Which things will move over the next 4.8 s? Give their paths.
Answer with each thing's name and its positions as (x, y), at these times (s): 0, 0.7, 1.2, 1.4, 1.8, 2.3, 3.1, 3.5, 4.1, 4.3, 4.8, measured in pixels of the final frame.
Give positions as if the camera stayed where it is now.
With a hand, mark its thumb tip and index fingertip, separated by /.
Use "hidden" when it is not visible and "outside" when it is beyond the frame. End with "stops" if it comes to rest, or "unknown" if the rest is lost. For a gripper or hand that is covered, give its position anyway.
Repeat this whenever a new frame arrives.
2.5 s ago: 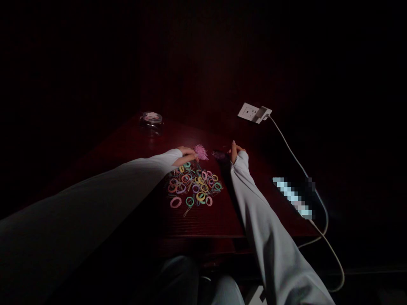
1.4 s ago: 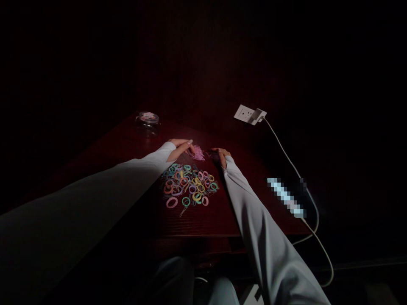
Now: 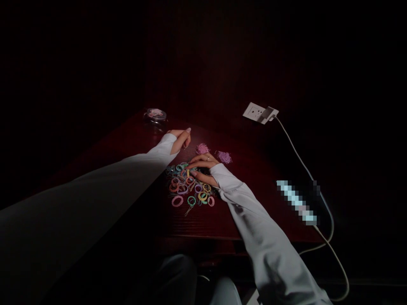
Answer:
left hand: (191, 127)/(183, 145) (188, 124)/(182, 144) (190, 128)/(184, 147) (191, 128)/(185, 147) (192, 129)/(185, 148) (194, 130)/(186, 150) (195, 134)/(185, 150) (193, 137)/(186, 151) (195, 139)/(186, 152) stops
right hand: (189, 172)/(184, 170) (187, 179)/(180, 172) (200, 175)/(195, 174) (199, 173)/(196, 173) (196, 167)/(191, 166) (194, 177)/(191, 174) (191, 172)/(187, 158) (198, 172)/(193, 163) (195, 180)/(190, 178) (194, 173)/(192, 170) (191, 171)/(190, 165)

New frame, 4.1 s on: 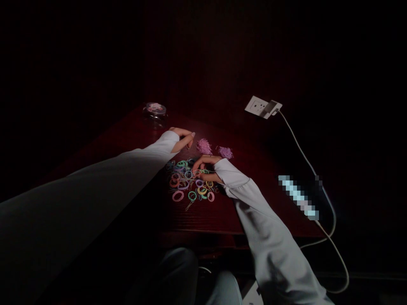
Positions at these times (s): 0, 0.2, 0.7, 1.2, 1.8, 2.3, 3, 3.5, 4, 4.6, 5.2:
left hand: (196, 133)/(186, 147) (196, 134)/(186, 148) (196, 135)/(188, 149) (197, 137)/(188, 151) (200, 170)/(203, 170) (201, 169)/(202, 171) (203, 165)/(201, 164) (203, 162)/(204, 162) (204, 157)/(199, 163) (203, 158)/(195, 159) (205, 159)/(197, 164)
right hand: (196, 175)/(192, 173) (195, 168)/(194, 165) (192, 166)/(191, 160) (208, 161)/(205, 159) (213, 156)/(209, 159) (212, 157)/(210, 161) (213, 156)/(207, 153) (215, 151)/(209, 149) (212, 161)/(217, 167) (209, 153)/(209, 160) (207, 157)/(208, 163)

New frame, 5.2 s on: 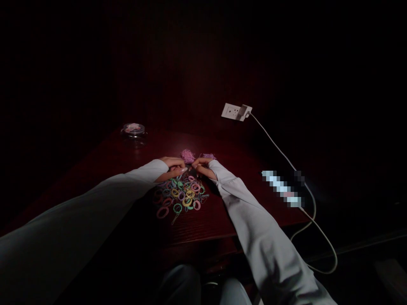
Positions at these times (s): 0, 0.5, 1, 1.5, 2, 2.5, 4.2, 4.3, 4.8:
left hand: (186, 169)/(180, 175) (183, 164)/(174, 174) (183, 164)/(175, 174) (184, 169)/(171, 176) (184, 174)/(175, 177) (183, 174)/(172, 179) (173, 211)/(178, 169) (174, 208)/(177, 171) (178, 194)/(182, 174)
right hand: (187, 166)/(191, 171) (188, 196)/(182, 181) (183, 178)/(188, 174) (184, 179)/(185, 178) (190, 167)/(204, 175) (196, 173)/(202, 176) (206, 164)/(196, 160) (211, 164)/(205, 160) (202, 158)/(200, 151)

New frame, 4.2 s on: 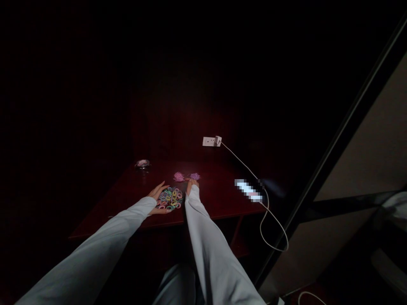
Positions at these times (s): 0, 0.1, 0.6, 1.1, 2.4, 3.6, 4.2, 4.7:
pile of multicolored hair ties: (170, 199) (171, 199) (173, 200) (172, 200) (170, 199) (166, 196) (153, 196) (159, 196)
left hand: (168, 211)/(170, 185) (169, 211)/(171, 186) (171, 202)/(174, 189) (170, 197)/(172, 189) (156, 190)/(158, 185) (172, 205)/(171, 185) (156, 200)/(158, 184) (161, 198)/(158, 182)
right hand: (190, 180)/(185, 179) (195, 180)/(192, 179) (190, 177)/(189, 172) (192, 179)/(192, 171) (192, 200)/(190, 194) (169, 187)/(169, 186) (155, 187)/(153, 188) (174, 177)/(168, 183)

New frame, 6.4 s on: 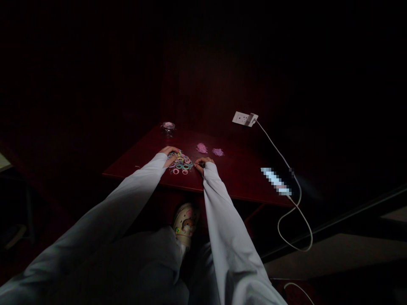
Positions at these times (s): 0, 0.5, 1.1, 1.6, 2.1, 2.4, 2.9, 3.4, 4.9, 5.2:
left hand: (176, 156)/(179, 154) (178, 155)/(179, 154) (176, 156)/(181, 153) (179, 160)/(185, 162) (180, 163)/(184, 163) (180, 164)/(183, 163) (184, 161)/(184, 161) stops
right hand: (194, 165)/(193, 164) (203, 156)/(205, 160) (192, 160)/(193, 159) (190, 157)/(189, 163) (190, 159)/(190, 164) (189, 165)/(188, 163) (192, 163)/(188, 163) stops

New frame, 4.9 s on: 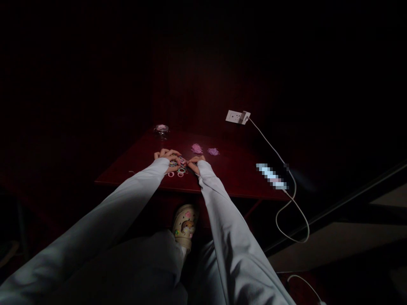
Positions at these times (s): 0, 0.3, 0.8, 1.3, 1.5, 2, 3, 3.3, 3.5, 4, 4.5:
small purple rubber band: hidden hidden (183, 163) (191, 158) (204, 154) hidden hidden hidden hidden hidden hidden
left hand: (178, 167)/(178, 166) (179, 165)/(178, 166) (179, 163)/(178, 163) (179, 161)/(180, 160) (179, 161)/(180, 161) (179, 162)/(179, 163) (139, 170)/(128, 173) (138, 167)/(135, 173) (151, 159)/(147, 166) (181, 157)/(180, 159) (182, 157)/(180, 161)
right hand: (186, 162)/(183, 167) (186, 162)/(184, 164) (181, 166)/(182, 164) (191, 157)/(191, 159) (206, 155)/(205, 157) (196, 153)/(197, 153) (187, 157)/(184, 159) (187, 156)/(184, 158) (188, 156)/(185, 157) (189, 155)/(185, 154) (185, 155)/(182, 161)

